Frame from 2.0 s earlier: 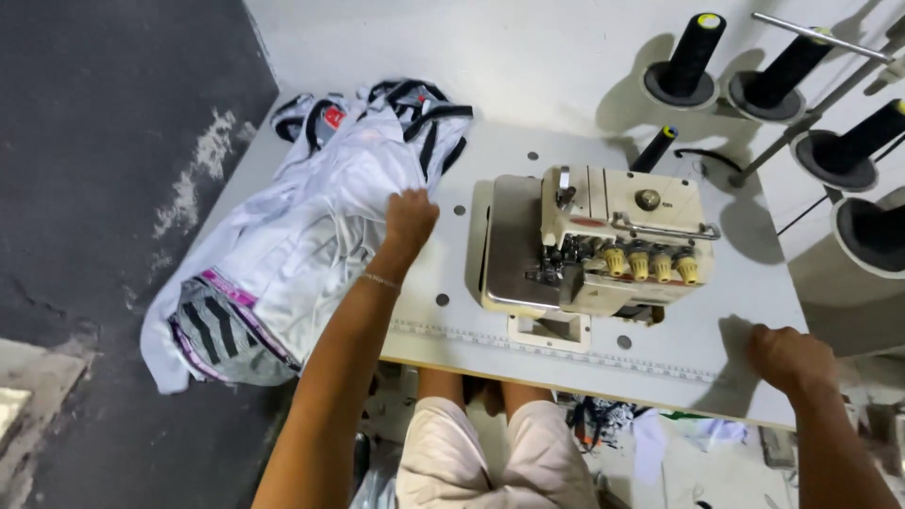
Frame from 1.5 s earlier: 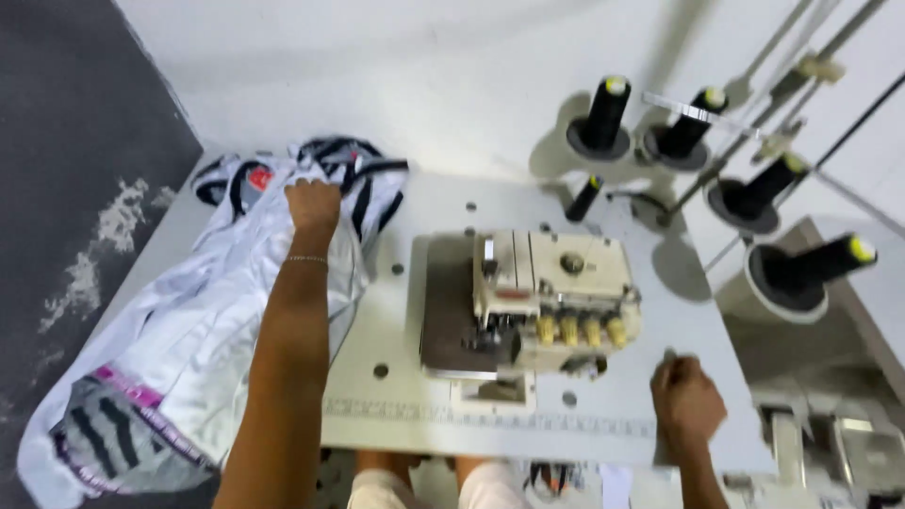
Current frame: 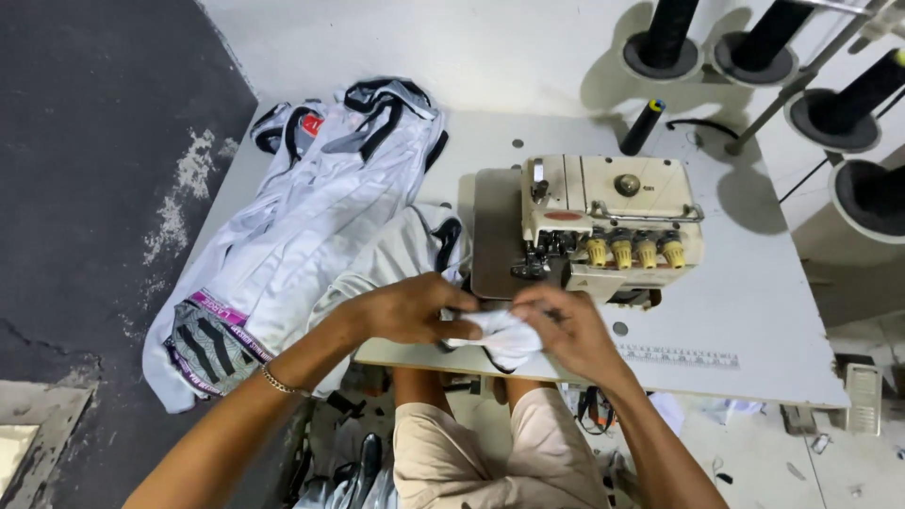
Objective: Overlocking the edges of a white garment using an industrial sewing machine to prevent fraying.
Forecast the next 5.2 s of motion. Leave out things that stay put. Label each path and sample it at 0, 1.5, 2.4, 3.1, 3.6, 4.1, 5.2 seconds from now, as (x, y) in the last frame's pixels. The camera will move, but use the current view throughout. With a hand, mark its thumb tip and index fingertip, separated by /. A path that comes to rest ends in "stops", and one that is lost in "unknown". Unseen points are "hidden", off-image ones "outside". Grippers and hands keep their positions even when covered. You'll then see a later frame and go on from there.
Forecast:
white garment with black trim: (403, 262) (422, 314) (412, 299) (415, 291) (413, 288) (417, 285) (410, 288)
left hand: (474, 335)/(475, 331) (456, 265)/(423, 273) (487, 263)/(501, 247) (510, 262)/(520, 242) (514, 255)/(513, 246) stops
right hand: (515, 312)/(507, 308) (506, 336)/(510, 330) (533, 316)/(525, 314) (538, 303)/(530, 311) (540, 304)/(531, 313) (559, 280)/(548, 290) (583, 290)/(576, 289)

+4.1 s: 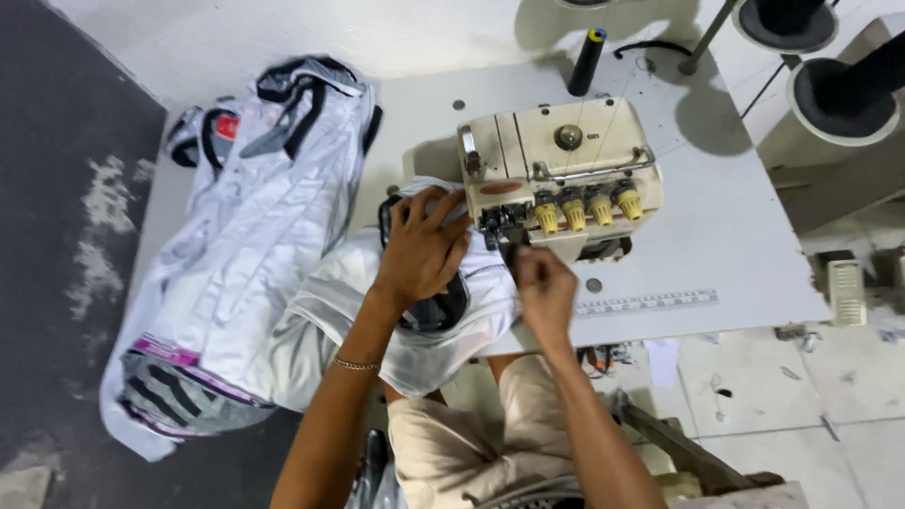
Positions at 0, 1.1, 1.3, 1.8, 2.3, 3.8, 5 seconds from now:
left hand: (467, 239)/(470, 227) (468, 236)/(467, 226) (467, 235)/(465, 225) (466, 246)/(467, 227) (466, 232)/(464, 216) (475, 253)/(467, 225) (463, 223)/(457, 194)
right hand: (521, 256)/(512, 268) (549, 262)/(542, 261) (543, 268)/(528, 269) (500, 305)/(508, 311) (501, 294)/(503, 308) (499, 315)/(497, 318) (495, 294)/(493, 297)

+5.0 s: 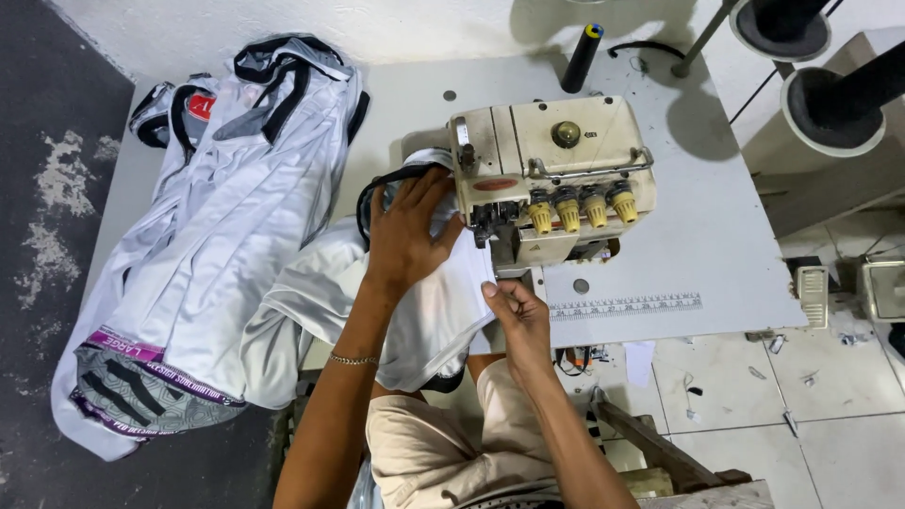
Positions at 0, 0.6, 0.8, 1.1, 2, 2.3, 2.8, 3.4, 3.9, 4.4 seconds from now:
white garment with black trim: (353, 286) (353, 273) (349, 280) (376, 279) (368, 287) (363, 282) (357, 277) (358, 268) (347, 264) (362, 274)
left hand: (460, 216)/(454, 185) (454, 206)/(451, 173) (449, 201)/(444, 177) (385, 339)/(368, 313) (477, 281)/(475, 254) (470, 263)/(471, 233) (464, 235)/(461, 211) (461, 219)/(457, 195) (446, 197)/(445, 182) (484, 261)/(463, 234)
right hand: (488, 290)/(486, 293) (490, 280)/(485, 293) (485, 281)/(481, 295) (502, 303)/(495, 306) (498, 336)/(499, 336) (495, 323)/(496, 321) (487, 297)/(489, 296) (490, 283)/(494, 296) (490, 276)/(494, 287) (492, 309)/(502, 295)

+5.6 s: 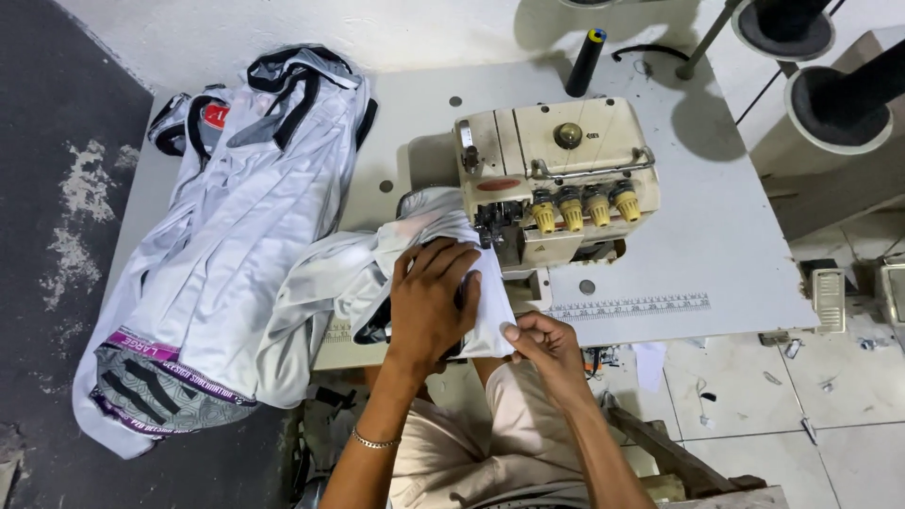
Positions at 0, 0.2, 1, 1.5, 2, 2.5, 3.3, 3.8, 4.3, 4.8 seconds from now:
white garment with black trim: (371, 283) (370, 279) (383, 271) (380, 288) (369, 283) (407, 281) (383, 261) (370, 263) (363, 263) (374, 262)
left hand: (475, 273)/(480, 254) (468, 261)/(477, 243) (441, 317)/(429, 317) (486, 283)/(480, 261) (461, 247)/(465, 219) (454, 212)/(453, 188) (299, 162)/(291, 154) (475, 277)/(473, 258) (468, 250)/(465, 228) (441, 333)/(433, 307)
right hand: (505, 332)/(506, 335) (499, 329)/(502, 333) (491, 327)/(487, 308) (499, 339)/(501, 339) (499, 328)/(506, 315) (485, 291)/(503, 281) (487, 290)/(481, 292) (490, 290)/(491, 300) (485, 269)/(494, 287) (491, 261)/(499, 274)

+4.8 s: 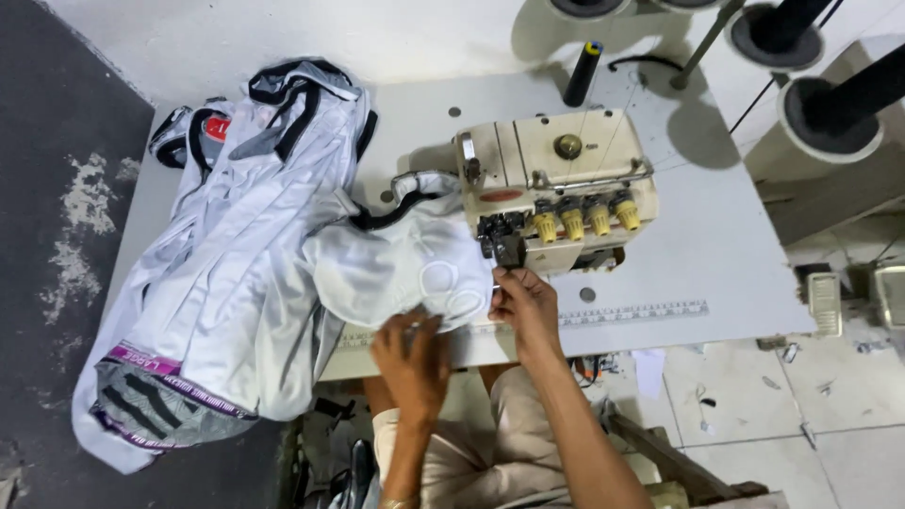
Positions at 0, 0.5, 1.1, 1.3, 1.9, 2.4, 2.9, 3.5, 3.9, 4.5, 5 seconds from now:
white garment with black trim: (379, 276) (367, 262) (358, 263) (356, 262) (352, 262) (343, 259) (339, 273) (343, 298) (355, 301) (369, 292) (368, 289)
left hand: (446, 345)/(438, 320) (444, 260)/(445, 245) (475, 256)/(469, 231) (471, 251)/(466, 229) (467, 236)/(462, 211) (460, 222)/(453, 196) (427, 236)/(414, 226) (435, 261)/(455, 248) (475, 324)/(478, 278) (495, 318)/(489, 264) (493, 314)/(486, 265)
right hand: (494, 273)/(503, 285) (492, 271)/(496, 284) (488, 263)/(495, 282) (488, 260)/(496, 280) (503, 260)/(496, 291) (507, 283)/(489, 316) (491, 296)/(468, 311) (476, 304)/(468, 315) (485, 319)/(481, 319) (506, 298)/(499, 309) (504, 297)/(496, 302)

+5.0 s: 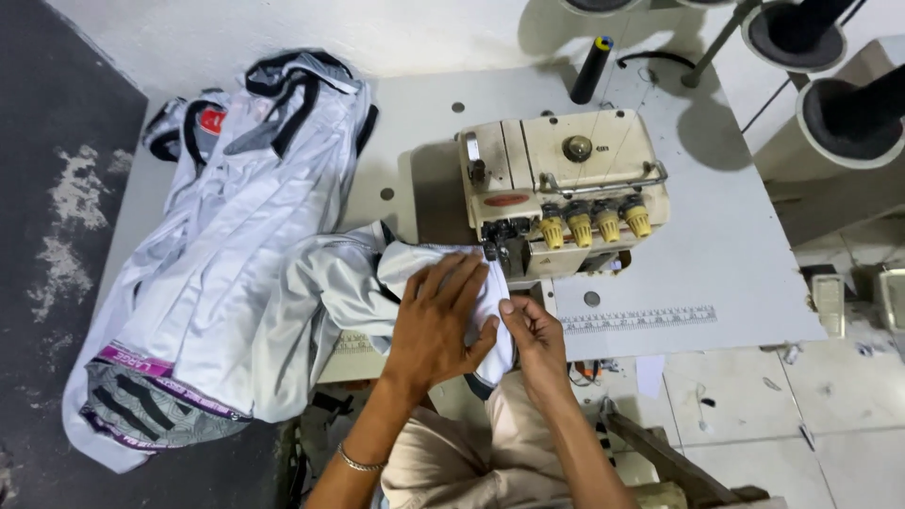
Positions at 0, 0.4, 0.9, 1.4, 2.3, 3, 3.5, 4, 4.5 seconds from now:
white garment with black trim: (365, 290) (364, 288) (355, 288) (347, 286) (370, 299) (363, 282) (370, 282) (372, 277) (368, 271)
left hand: (494, 320)/(488, 267) (483, 310)/(485, 261) (467, 298)/(480, 253) (455, 275)/(469, 239) (477, 279)/(482, 256) (465, 224)/(469, 210) (490, 279)/(487, 269) (486, 264)/(479, 246) (476, 232)/(474, 210)
right hand: (505, 300)/(497, 305) (496, 302)/(491, 304) (496, 296)/(491, 301) (496, 299)/(488, 306) (505, 359)/(504, 372) (497, 307)/(499, 303) (498, 314)/(493, 316) (502, 304)/(498, 307) (501, 297)/(498, 300)

